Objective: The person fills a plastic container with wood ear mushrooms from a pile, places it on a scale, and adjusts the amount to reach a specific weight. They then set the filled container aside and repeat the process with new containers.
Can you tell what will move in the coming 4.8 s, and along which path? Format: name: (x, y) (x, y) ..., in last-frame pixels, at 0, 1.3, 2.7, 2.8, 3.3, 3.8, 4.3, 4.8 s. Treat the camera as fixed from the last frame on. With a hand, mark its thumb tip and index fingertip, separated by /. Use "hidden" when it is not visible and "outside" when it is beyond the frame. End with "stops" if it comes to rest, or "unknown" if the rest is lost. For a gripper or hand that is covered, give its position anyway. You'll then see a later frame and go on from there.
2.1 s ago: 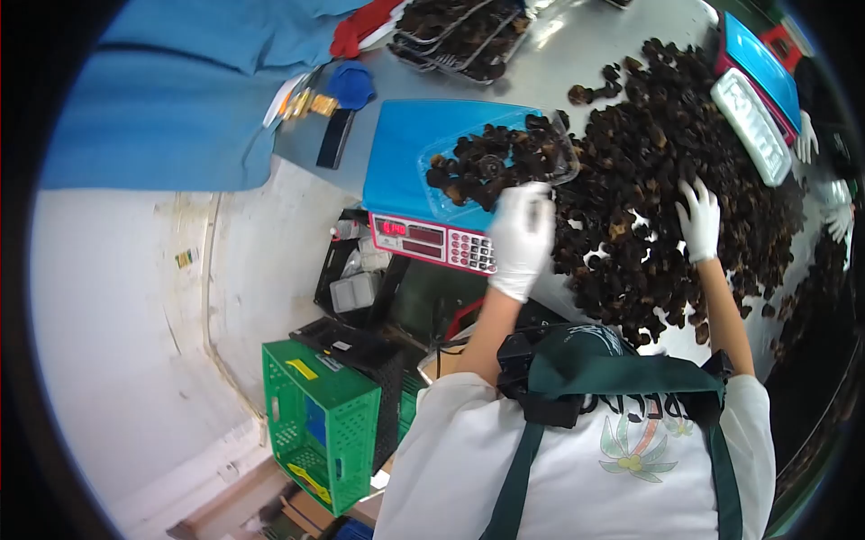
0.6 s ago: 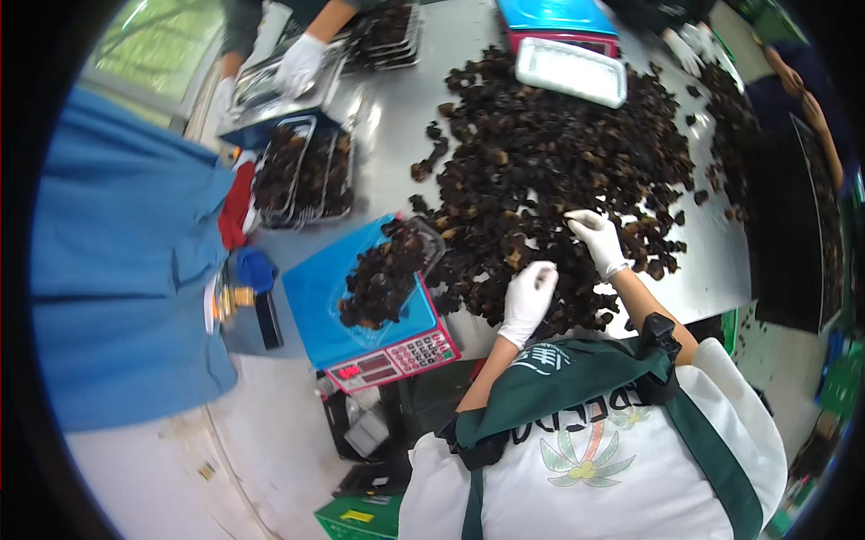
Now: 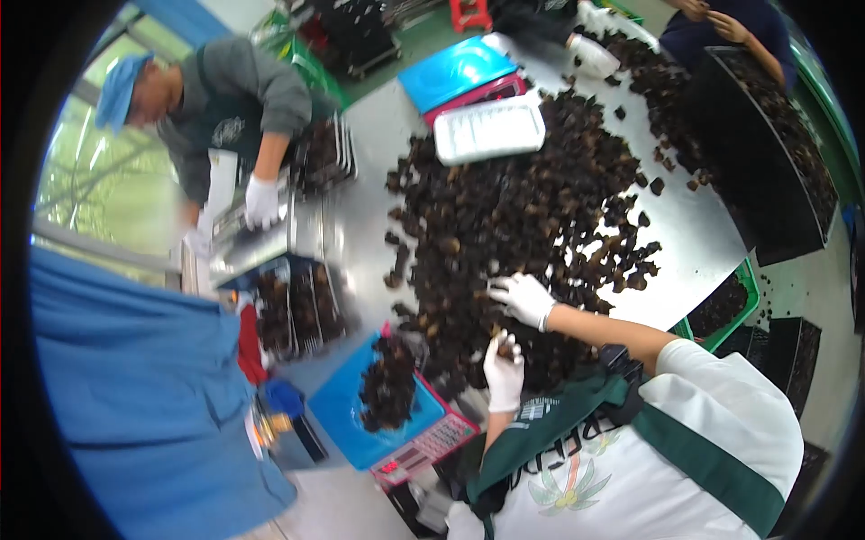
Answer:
left hand: (495, 339)/(503, 333) (499, 338)/(505, 320) (322, 489)/(318, 473) (317, 506)/(310, 492) (327, 505)/(321, 495) (341, 469)/(336, 458) (338, 461)/(335, 451) (340, 491)/(335, 482)
right hand: (504, 307)/(494, 294) (535, 355)/(525, 355) (537, 345)/(526, 346) (531, 347)/(519, 349) (502, 375)/(493, 375) (468, 351)/(459, 347) (388, 386)/(377, 385) (444, 342)/(435, 344)

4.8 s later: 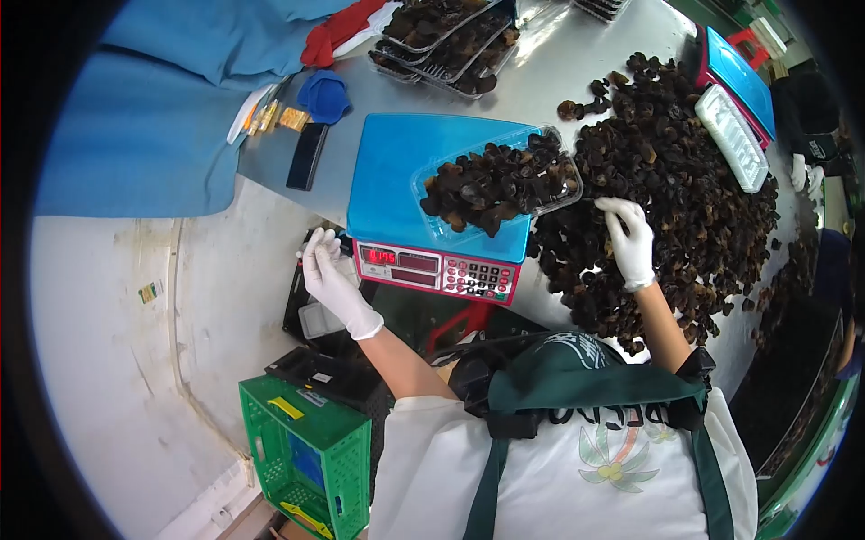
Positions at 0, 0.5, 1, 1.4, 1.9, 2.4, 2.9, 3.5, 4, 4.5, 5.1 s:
clear plastic container: (497, 184) (497, 184) (528, 144) (577, 52) (570, 34) stops
clear plastic container: hidden hidden hidden hidden hidden hidden (731, 137) (698, 194) stops
handful of wood ear mushrooms: hidden hidden hidden hidden hidden hidden hidden hidden hidden (673, 267) (706, 198)
left hand: (316, 246)/(319, 229) (345, 230)/(346, 217) (459, 172)/(454, 165) (532, 72)/(527, 71) (575, 59)/(550, 39) (656, 195)/(642, 147) (661, 245)/(646, 200) (663, 275)/(665, 245) (623, 319)/(643, 255) (673, 286)/(684, 245) (672, 182)/(675, 155)
right hand: (610, 214)/(602, 205) (600, 249)/(596, 233) (595, 153)/(589, 139) (625, 54)/(618, 50) (626, 51)/(629, 41) (731, 165)/(732, 166) (748, 162)/(748, 161) (728, 252)/(751, 241) (681, 314)/(709, 287) (671, 292)/(686, 264) (740, 246)/(746, 231)

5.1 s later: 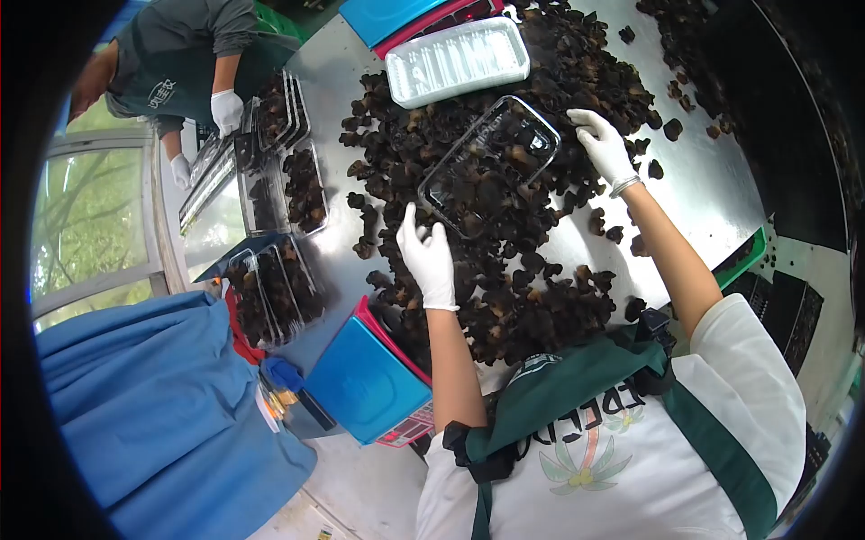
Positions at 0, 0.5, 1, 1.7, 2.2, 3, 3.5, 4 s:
clear plastic container: (489, 166) (501, 184) (496, 246) (392, 365) stops
clear plastic container: hidden hidden hidden hidden hidden (449, 63) (487, 152) (487, 152)
left hand: (442, 224)/(417, 202) (448, 239)/(440, 224) (455, 302)/(444, 285) (382, 418)/(375, 412) (387, 384)/(378, 374) (475, 329)/(471, 314) (494, 316)/(492, 301) (503, 326)/(501, 319)
right hand: (577, 137)/(566, 112) (575, 155)/(563, 142) (575, 216)/(564, 199) (414, 332)/(410, 327) (459, 90)/(461, 79) (469, 75)/(472, 71) (533, 246)/(517, 229) (411, 362)/(397, 358)

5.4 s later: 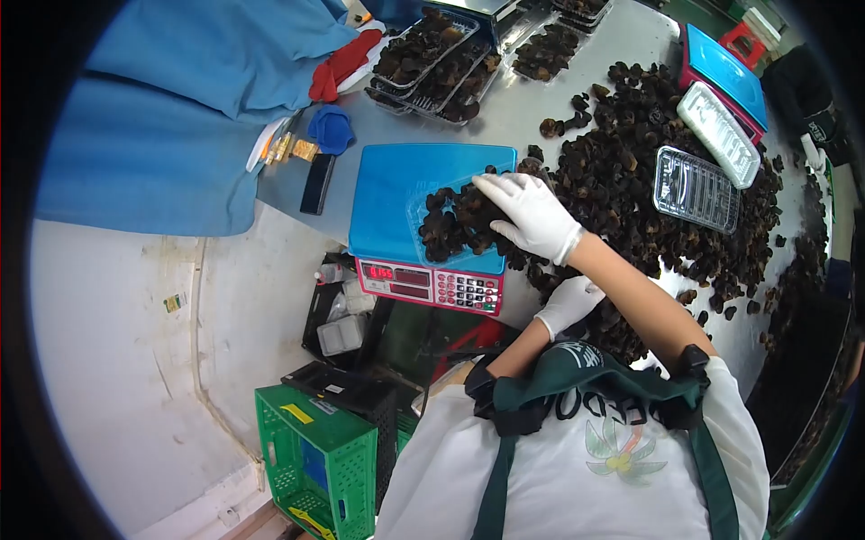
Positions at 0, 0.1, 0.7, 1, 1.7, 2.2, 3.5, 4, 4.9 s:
clear plastic container: (696, 190) (696, 190) (696, 190) (696, 190) (696, 190) (696, 190) (696, 209) (695, 282) (689, 277)
left hand: (602, 292)/(598, 287) (599, 288)/(595, 283) (595, 287)/(595, 278) (595, 288)/(592, 277) (593, 284)/(593, 276) (593, 286)/(594, 278) (683, 241)/(692, 233) (675, 296)/(701, 279) (627, 313)/(651, 281)
right hand: (503, 217)/(482, 181) (525, 207)/(510, 175) (624, 260)/(631, 246) (620, 247)/(621, 234) (623, 250)/(618, 239) (674, 343)/(683, 326) (639, 351)/(665, 306) (637, 352)/(666, 308) (635, 322)/(657, 290)

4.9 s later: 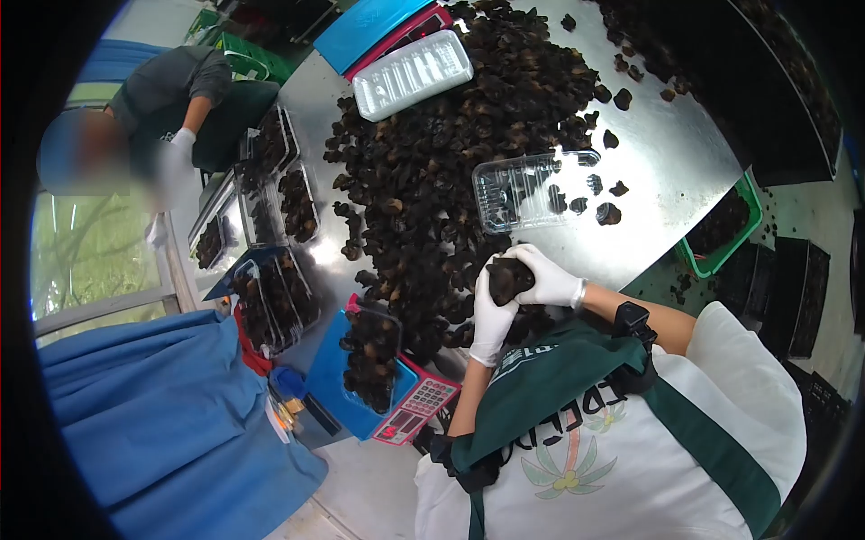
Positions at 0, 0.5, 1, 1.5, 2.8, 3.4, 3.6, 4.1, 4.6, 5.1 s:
clear plastic container: (370, 359) (370, 359) (370, 359) (370, 359) (361, 339) (287, 205) stops
clear plastic container: (537, 190) (537, 190) (537, 190) (537, 190) (537, 190) (537, 190) (537, 190) (537, 190) (531, 187) (504, 211)
handful of wood ear mushrooms: (508, 279) (529, 190) (529, 190) (529, 190) hidden hidden hidden hidden hidden hidden
left hand: (514, 295)/(496, 255) (500, 238)/(482, 194) (488, 319)/(480, 303) (514, 345)/(463, 324) (351, 386)/(345, 380) (293, 250)/(292, 250) (298, 245)/(297, 246) (353, 223)/(348, 219) (474, 212)/(468, 197) (456, 264)/(448, 252)
right hand: (520, 298)/(506, 256) (564, 215)/(554, 183) (577, 235)/(572, 226) (512, 290)/(505, 285) (373, 302)/(371, 288) (282, 166)/(281, 164) (291, 164)/(291, 155) (558, 157)/(551, 147) (593, 191)/(595, 176) (568, 180)/(564, 172)

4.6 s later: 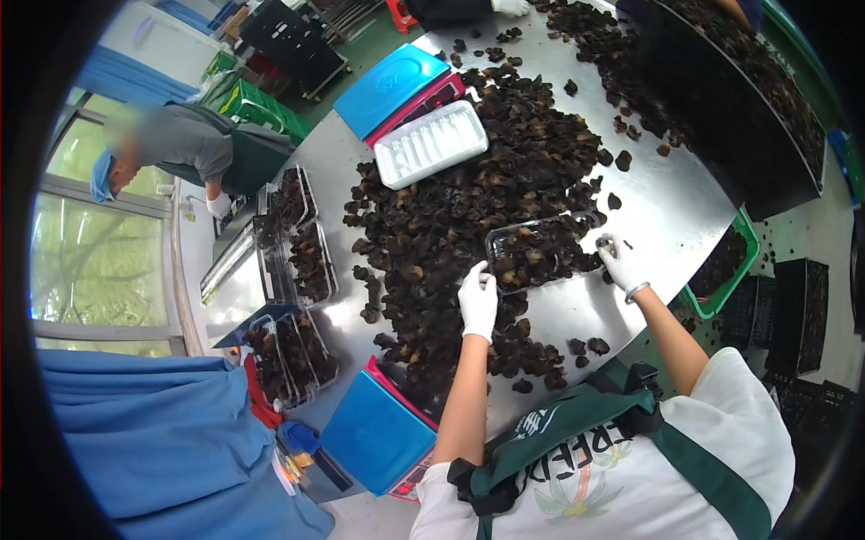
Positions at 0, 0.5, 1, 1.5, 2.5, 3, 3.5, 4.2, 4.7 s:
clear plastic container: (543, 252) (520, 277) (424, 358) (387, 421) stops
clear plastic container: hidden hidden hidden hidden hidden hidden hidden (424, 143) (454, 235)
left hand: (492, 279)/(486, 264) (477, 328)/(468, 317) (400, 420)/(394, 416) (373, 469)/(362, 465) (521, 345)/(505, 316) (518, 343)/(485, 324) (509, 351)/(481, 331) (492, 338)/(470, 317) (494, 340)/(472, 321)
right hand: (599, 252)/(601, 238) (578, 245)/(574, 238) (457, 322)/(455, 315) (445, 383)/(433, 378) (532, 336)/(516, 317) (528, 316)/(508, 297) (464, 232)/(449, 220) (454, 171)/(456, 164) (489, 254)/(490, 245)

